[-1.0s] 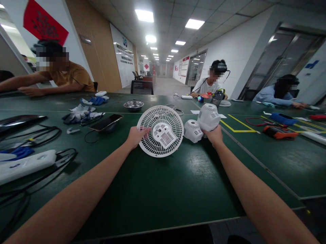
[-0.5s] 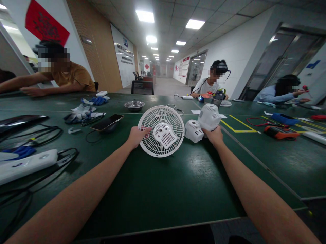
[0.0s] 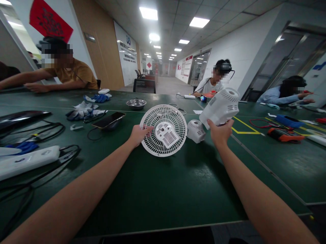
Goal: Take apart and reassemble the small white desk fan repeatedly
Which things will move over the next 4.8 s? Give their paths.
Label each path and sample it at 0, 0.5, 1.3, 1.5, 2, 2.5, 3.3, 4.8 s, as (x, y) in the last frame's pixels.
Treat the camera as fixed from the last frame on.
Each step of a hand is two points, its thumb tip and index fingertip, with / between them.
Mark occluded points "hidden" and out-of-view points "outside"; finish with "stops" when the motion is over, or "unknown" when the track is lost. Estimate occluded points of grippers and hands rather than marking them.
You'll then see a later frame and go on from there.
small white vented motor cover: (196, 131) (196, 131) (206, 131) (207, 132) (208, 131) (210, 132) (192, 128) (192, 129)
tall white plastic motor housing: (220, 108) (202, 115) (216, 114) (217, 115) (219, 113) (224, 110) (212, 120) (212, 120)
right hand: (208, 120)/(223, 119) (195, 126)/(208, 123) (214, 120)/(227, 116) (215, 120)/(228, 117) (216, 120)/(229, 115) (220, 118)/(236, 113) (190, 136)/(199, 132) (190, 135)/(192, 123)

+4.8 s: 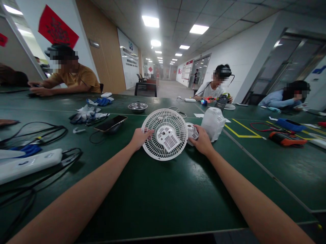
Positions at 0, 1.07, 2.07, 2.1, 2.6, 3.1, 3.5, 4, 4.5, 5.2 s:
white fan grille with motor: (165, 134) (166, 130) (164, 144) (164, 144) (164, 145) (164, 146) (164, 148) (164, 155) stops
small white vented motor cover: (192, 133) (193, 131) (190, 132) (190, 132) (190, 128) (179, 125) (170, 132) (173, 134) stops
left hand: (154, 131)/(153, 131) (144, 122)/(152, 130) (153, 130)/(154, 134) (153, 130)/(154, 134) (154, 130)/(153, 134) (154, 129)/(152, 134) (153, 130)/(154, 127) (162, 137)/(164, 134) (165, 146)/(166, 135) (165, 145)/(167, 132)
right hand: (190, 138)/(193, 126) (182, 133)/(183, 133) (192, 139)/(195, 126) (191, 139)/(196, 126) (198, 127)/(191, 129) (180, 133)/(186, 123) (173, 143)/(178, 125) (177, 145)/(179, 126) (172, 146)/(177, 125) (173, 145)/(176, 124)

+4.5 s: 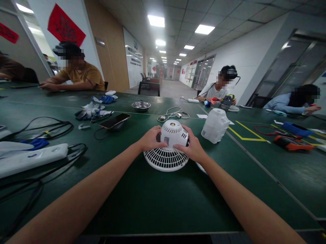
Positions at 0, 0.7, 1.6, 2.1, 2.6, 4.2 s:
white fan grille with motor: (166, 155) (167, 154) (169, 150) (171, 152) (171, 152) (171, 135)
small white vented motor cover: (174, 134) (174, 134) (175, 135) (175, 135) (174, 136) (188, 123)
left hand: (168, 144)/(169, 133) (168, 144)/(170, 131) (166, 137)/(168, 123) (171, 150)/(170, 120) (170, 151)/(171, 124) unknown
right hand: (175, 145)/(180, 125) (176, 144)/(180, 123) (179, 145)/(183, 124) (181, 149)/(181, 125) (178, 147)/(179, 126) (185, 134)/(187, 127)

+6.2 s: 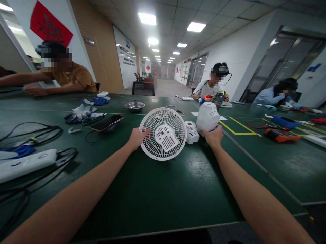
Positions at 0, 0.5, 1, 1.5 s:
tall white plastic motor housing: (208, 118) (198, 113) (194, 115) (198, 116)
right hand: (202, 130)/(214, 124) (192, 126)/(205, 121) (189, 132)/(200, 124) (196, 125)/(208, 119)

